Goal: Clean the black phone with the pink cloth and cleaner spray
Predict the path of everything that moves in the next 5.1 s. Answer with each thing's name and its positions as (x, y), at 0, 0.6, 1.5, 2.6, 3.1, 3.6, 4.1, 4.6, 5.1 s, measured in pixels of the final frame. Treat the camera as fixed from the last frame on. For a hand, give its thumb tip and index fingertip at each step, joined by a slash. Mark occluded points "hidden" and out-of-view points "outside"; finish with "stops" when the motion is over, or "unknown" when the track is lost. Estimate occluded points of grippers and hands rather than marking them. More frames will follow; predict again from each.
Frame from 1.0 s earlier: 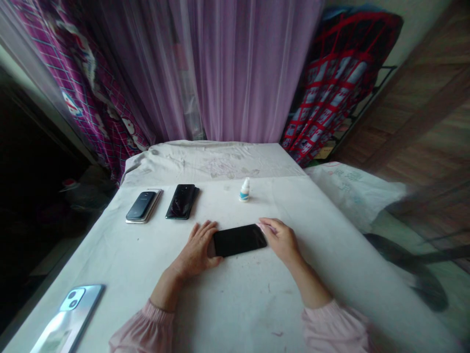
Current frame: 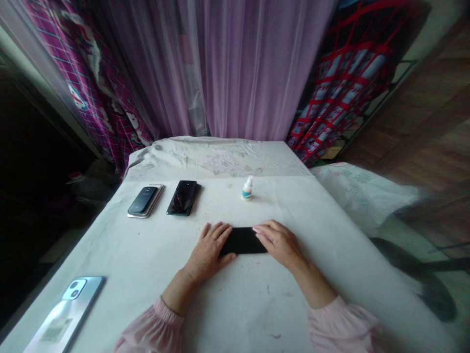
small pink cloth: (257, 230) (262, 244) (261, 230) (266, 251) (263, 246) (261, 230) (262, 235) (265, 252) (265, 228)
right hand: (259, 232)/(252, 229) (267, 242)/(258, 242) (265, 231)/(257, 232) (272, 252)/(262, 250) (270, 247)/(261, 245) (265, 231)/(258, 231) (266, 236)/(259, 235) (272, 254)/(262, 251) (267, 228)/(260, 227)

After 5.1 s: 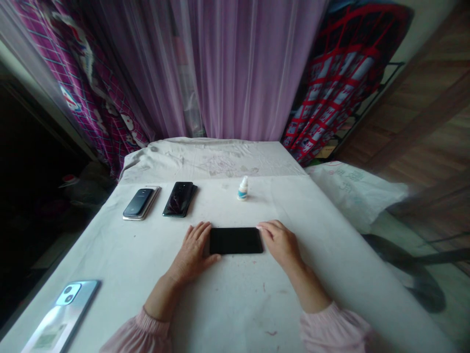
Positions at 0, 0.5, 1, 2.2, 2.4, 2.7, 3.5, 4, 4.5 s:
small pink cloth: (261, 227) (248, 227) (257, 229) (250, 226) (255, 226) (242, 223) (237, 225) (255, 240) (237, 225)
left hand: (220, 255)/(215, 226) (220, 252)/(214, 227) (221, 251)/(216, 227) (228, 257)/(215, 235) (240, 271)/(224, 246) (236, 270)/(230, 251) (237, 270)/(235, 251) (238, 271)/(235, 251) (249, 277)/(249, 259)
right hand: (263, 227)/(256, 226) (249, 226)/(245, 229) (259, 228)/(254, 230) (252, 226)/(246, 226) (258, 226)/(253, 226) (245, 222)/(239, 223) (239, 226)/(233, 227) (257, 240)/(252, 240) (238, 224)/(234, 225)

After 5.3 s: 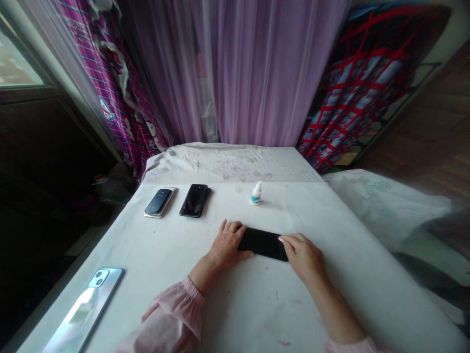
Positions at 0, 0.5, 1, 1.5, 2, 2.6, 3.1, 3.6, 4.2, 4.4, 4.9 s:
small pink cloth: (283, 239) (270, 234) stops
glossy black phone: (195, 199) (195, 200) (179, 196) (176, 201) (176, 203) (201, 198) (198, 198) (186, 194) (177, 192) (189, 194) (195, 199)
left hand: (254, 256)/(250, 227) (198, 214)/(183, 200) (183, 208)/(170, 199) (183, 212)/(166, 201) (183, 215)/(166, 203) (204, 213)/(192, 196) (203, 212)/(186, 197) (190, 206)/(173, 192) (182, 204)/(163, 194) (193, 208)/(177, 195) (200, 211)/(183, 199)
right hand: (284, 238)/(277, 238) (272, 233)/(266, 234) stops

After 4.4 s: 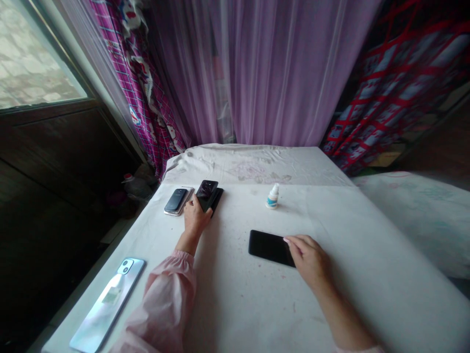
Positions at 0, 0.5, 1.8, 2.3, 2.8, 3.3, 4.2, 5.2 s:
small pink cloth: (286, 239) (287, 240) (292, 239) (283, 237) (263, 232) (276, 235) (254, 231) (272, 234)
left hand: (208, 208)/(194, 194) (215, 211)/(198, 198) (261, 260)/(257, 229) (260, 260)/(255, 229) (262, 262)/(254, 230) (261, 262)/(256, 230) (256, 258)/(259, 246) (257, 257)/(259, 246)
right hand: (290, 241)/(284, 238) (291, 241)/(284, 239) (293, 238)/(287, 240) (284, 236)/(278, 238) (265, 231)/(259, 232) (277, 234)/(271, 235) (255, 231)/(252, 233) (272, 232)/(267, 234)

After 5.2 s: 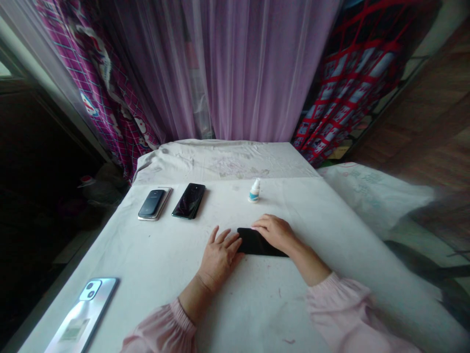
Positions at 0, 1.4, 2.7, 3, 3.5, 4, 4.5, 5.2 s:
black phone with blank screen: (263, 242) (262, 243) (264, 259) (264, 257) (265, 256) (259, 249) (248, 246) (249, 244)
small pink cloth: (255, 227) (257, 228) (253, 226) (252, 223) (254, 222) (284, 227) (256, 219) (256, 226)
left hand: (242, 252)/(244, 241) (244, 254)/(244, 241) (267, 292)/(263, 255) (269, 292)/(263, 257) (269, 291)/(265, 254) (265, 281)/(260, 249) (259, 277)/(243, 239) (263, 274)/(246, 239)
right hand: (255, 226)/(251, 228) (257, 227)/(252, 229) (255, 225)/(248, 227) (254, 222)/(249, 224) (256, 221)/(252, 223) (284, 225)/(277, 226) (258, 218)/(253, 219) (259, 226)/(253, 227)

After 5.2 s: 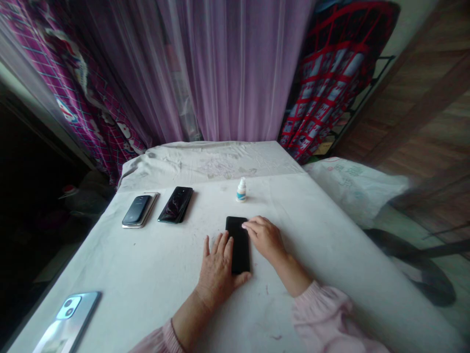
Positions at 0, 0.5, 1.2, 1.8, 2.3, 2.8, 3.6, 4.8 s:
small pink cloth: (245, 226) (245, 241) (251, 227) (236, 237) (241, 230) (250, 223) (233, 230) (252, 222)
left hand: (252, 273)/(235, 239) (243, 273)/(234, 237) (225, 257)/(221, 229) (229, 255)/(220, 230) stops
right hand: (248, 226)/(242, 227) (249, 240)/(242, 242) (253, 228)/(247, 227) (239, 238)/(232, 237) (242, 232)/(238, 233) (251, 225)/(247, 225) (237, 233)/(231, 233) (258, 222)/(254, 214)

